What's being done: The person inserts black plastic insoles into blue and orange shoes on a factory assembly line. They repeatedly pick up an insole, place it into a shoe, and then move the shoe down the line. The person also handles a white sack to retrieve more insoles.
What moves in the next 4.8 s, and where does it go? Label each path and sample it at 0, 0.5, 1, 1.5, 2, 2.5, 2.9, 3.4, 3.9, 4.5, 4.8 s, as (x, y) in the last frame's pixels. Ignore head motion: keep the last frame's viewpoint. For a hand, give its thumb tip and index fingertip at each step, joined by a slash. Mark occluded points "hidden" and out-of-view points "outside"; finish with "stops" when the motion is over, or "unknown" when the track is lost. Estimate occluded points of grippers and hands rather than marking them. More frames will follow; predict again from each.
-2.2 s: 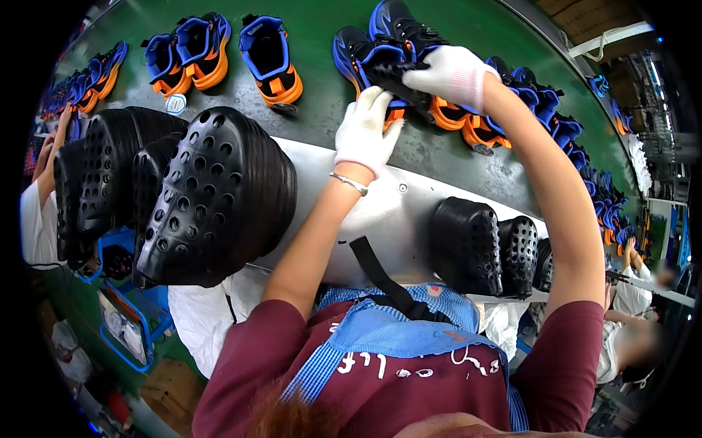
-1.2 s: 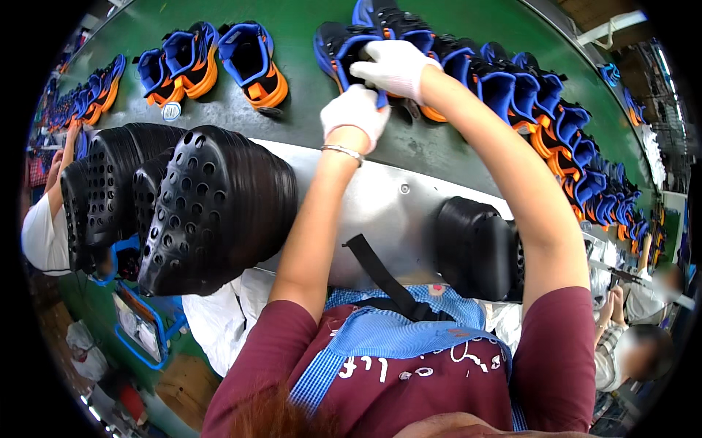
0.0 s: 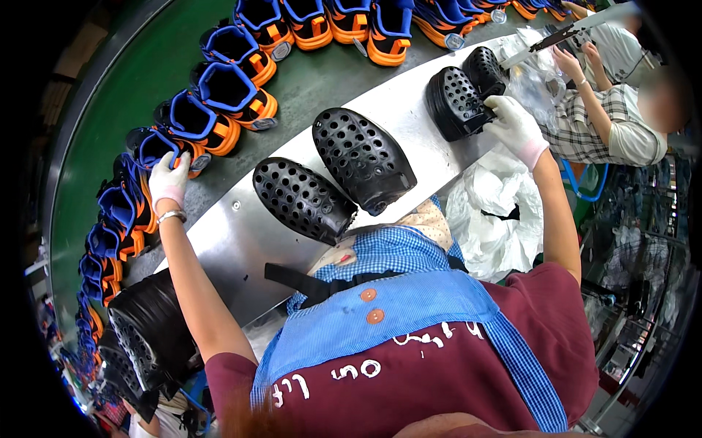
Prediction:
blue and orange sneaker: (165, 151) (160, 154) (148, 171) (139, 186) (132, 199) (139, 187) (139, 187) (141, 187) (124, 222) stops
blue and orange sneaker: (200, 123) (200, 123) (200, 123) (200, 123) (200, 123) (200, 123) (200, 123) (200, 123) (140, 196) (158, 163) (183, 148)
black perforated plastic insert: (463, 99) (430, 73) (190, 176) (168, 180) (142, 170) hidden hidden hidden hidden hidden hidden
left hand: (186, 152)/(175, 156) (171, 138)/(160, 122) (158, 164)/(157, 155) (148, 182)/(152, 182) (162, 189)/(156, 183) (186, 171)/(185, 175) (183, 171)/(182, 176) (179, 172)/(177, 178) (159, 199)/(150, 186) (182, 163)/(176, 167) (204, 146)/(197, 151)
right hand: (490, 128)/(489, 106) (468, 117)/(472, 79) (214, 193)/(196, 159) (168, 187)/(171, 173) (143, 171)/(157, 147) (151, 177)/(156, 161) (156, 165)/(154, 162) (141, 175)/(140, 168) (422, 17)/(422, 13) (492, 92)/(499, 76) (490, 97)/(497, 79)

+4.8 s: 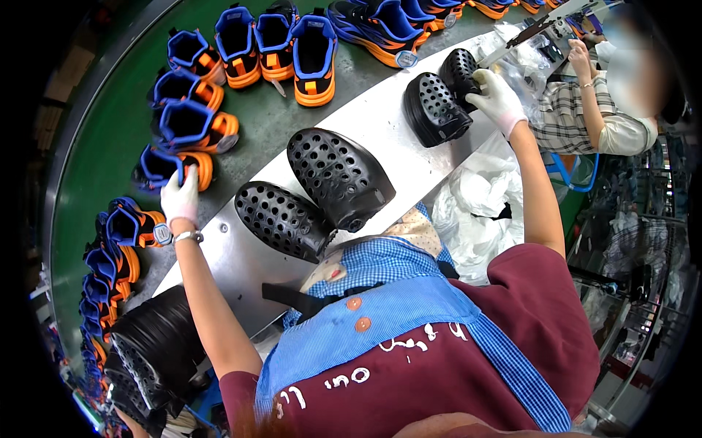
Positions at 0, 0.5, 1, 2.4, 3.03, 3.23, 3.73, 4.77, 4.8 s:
blue and orange sneaker: (173, 170) (180, 154) (180, 154) (176, 163) (158, 180) (153, 186) (125, 223) stops
blue and orange sneaker: (195, 126) (195, 126) (195, 126) (195, 126) (195, 126) (195, 126) (195, 126) (152, 168) (151, 171)
blue and orange sneaker: (186, 92) (186, 92) (186, 92) (186, 92) (186, 92) (186, 92) (186, 92) (181, 133) (180, 135)
blue and orange sneaker: hidden hidden hidden hidden hidden (186, 74) (210, 66) (172, 89) (174, 89)
black perforated plastic insert: (463, 74) (458, 45) (176, 202) hidden hidden hidden hidden hidden hidden
left hand: (192, 167)/(186, 173) (158, 180)/(148, 170) (168, 195)/(175, 179) (151, 193)/(141, 194) (194, 170)/(193, 184) (175, 193)/(169, 196) (200, 130)/(182, 119) (183, 157)/(177, 152) (184, 161)/(179, 155)
right hand: (469, 96)/(475, 77) (469, 73)/(478, 51) (206, 204)/(194, 167) (157, 180)/(165, 164) (154, 182)/(159, 171) (145, 183)/(151, 170) (221, 94)/(224, 71) (189, 88)/(192, 81) (197, 93)/(198, 85)

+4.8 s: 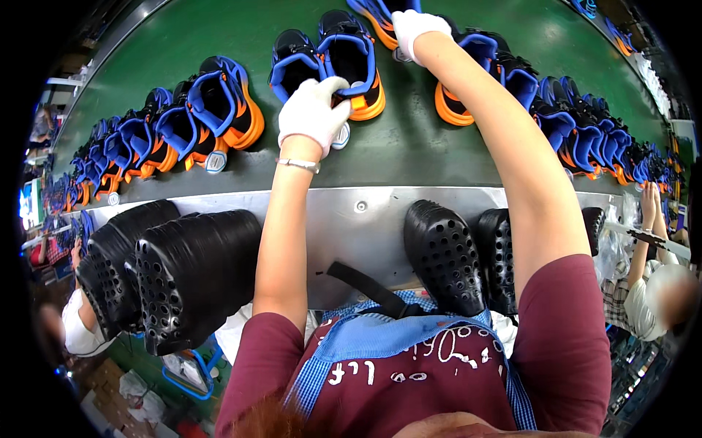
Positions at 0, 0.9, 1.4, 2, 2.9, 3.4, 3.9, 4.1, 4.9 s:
blue and orange sneaker: (301, 77) (343, 110) (322, 93) (369, 140) (280, 99) (285, 82) (279, 91) (272, 93) (219, 95)
blue and orange sneaker: (352, 66) (351, 59) (351, 59) (351, 59) (351, 59) hidden hidden hidden (295, 75)
blue and orange sneaker: (384, 20) (375, 62) stops
black perforated plastic insert: hidden (564, 232) (557, 226) (554, 221) (325, 98) hidden hidden hidden hidden
left hand: (351, 102)/(345, 88) (356, 132)/(333, 109) (335, 108)/(318, 89) (443, 146)/(449, 124) (325, 133)/(317, 117) (350, 122)/(347, 111) (338, 121)/(337, 113) (328, 126)/(322, 121) (319, 91)/(306, 86)
right hand: (405, 46)/(407, 39) (589, 243)/(592, 234) (557, 250)/(567, 240) (556, 269)/(575, 245) (337, 104)/(371, 87) (308, 77)/(323, 65) (298, 69)/(306, 63) (286, 83)/(298, 76) (601, 236)/(602, 230)

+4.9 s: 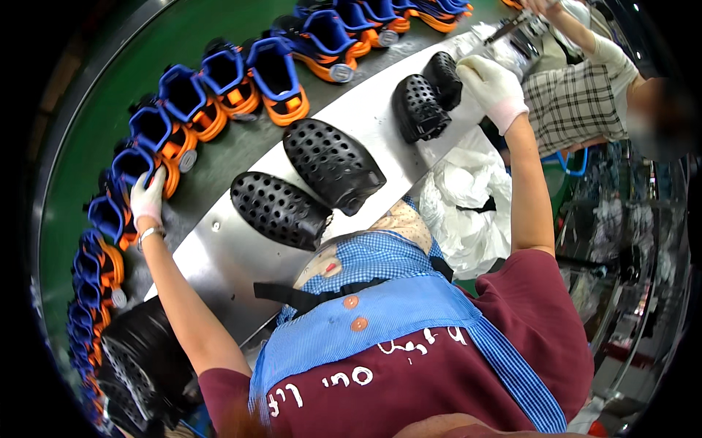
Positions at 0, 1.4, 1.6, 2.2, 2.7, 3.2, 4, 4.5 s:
blue and orange sneaker: (144, 171) (140, 176) (140, 176) (140, 175) (136, 181) (143, 169) (113, 203) hidden
blue and orange sneaker: (162, 134) (162, 134) (162, 134) (162, 134) hidden hidden (136, 151) (148, 131)
black perforated plastic insert: (444, 77) (188, 179) (172, 184) (167, 156) hidden hidden hidden hidden
left hand: (162, 169)/(157, 172) (175, 165)/(188, 148) (166, 176)/(173, 162) (186, 177)/(169, 169) (200, 168)/(197, 169) (196, 152)/(197, 150) (156, 165)/(133, 146) (173, 142)/(170, 135)
right hand: (460, 68)/(461, 65) (220, 187)/(207, 153) (198, 190)/(204, 154) (162, 145)/(189, 128) (159, 155)/(163, 147) (159, 139)/(166, 129) (445, 134)/(434, 121) (388, 173)/(389, 173)

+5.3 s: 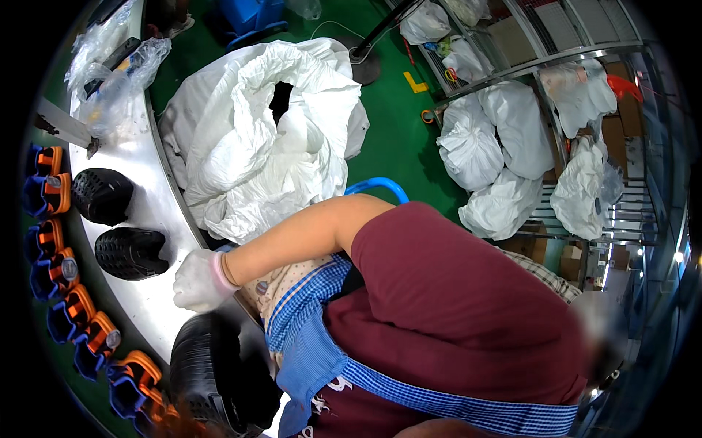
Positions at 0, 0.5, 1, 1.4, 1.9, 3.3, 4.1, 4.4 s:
blue and orange sneaker: hidden hidden hidden hidden (163, 425) (190, 432) (191, 430) outside
left hand: (168, 401)/(159, 403) (155, 391)/(144, 393) (152, 386)/(141, 389) (152, 397)/(142, 398) (158, 408)/(156, 408) (184, 421)/(185, 434) (192, 417)/(187, 419) (212, 416)/(202, 428)
right hand: (194, 304)/(198, 296) (192, 304)/(195, 297) (192, 313)/(193, 302) (191, 306)/(193, 298) (190, 300)/(194, 293) (191, 297)/(195, 290) (197, 289)/(201, 280) (178, 285)/(172, 284)

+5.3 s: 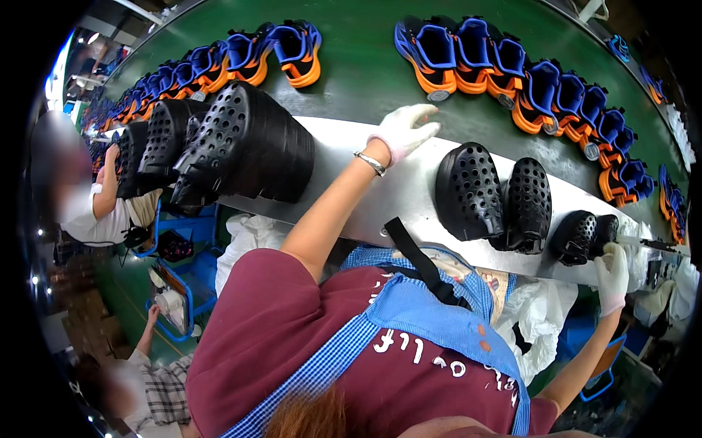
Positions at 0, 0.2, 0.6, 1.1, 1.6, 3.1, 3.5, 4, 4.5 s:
black perforated plastic insert: (579, 237) (579, 237) (589, 243) (581, 242) (582, 245) (568, 228) (579, 235) (592, 219) (580, 169)
left hand: (437, 128)/(432, 112) (438, 124)/(437, 107) (436, 114)/(438, 104) (435, 108)/(438, 100) (436, 108)/(438, 100) (556, 242)/(575, 230) (567, 257)/(587, 227) (589, 233)/(605, 197) (557, 191)/(593, 150)
right hand: (598, 262)/(603, 252) (581, 265)/(591, 245) (583, 270)/(595, 256) (584, 260)/(593, 249) (570, 252)/(588, 236) (577, 235)/(575, 228) (582, 250)/(577, 239) (590, 246)/(584, 231) (603, 195)/(590, 181)

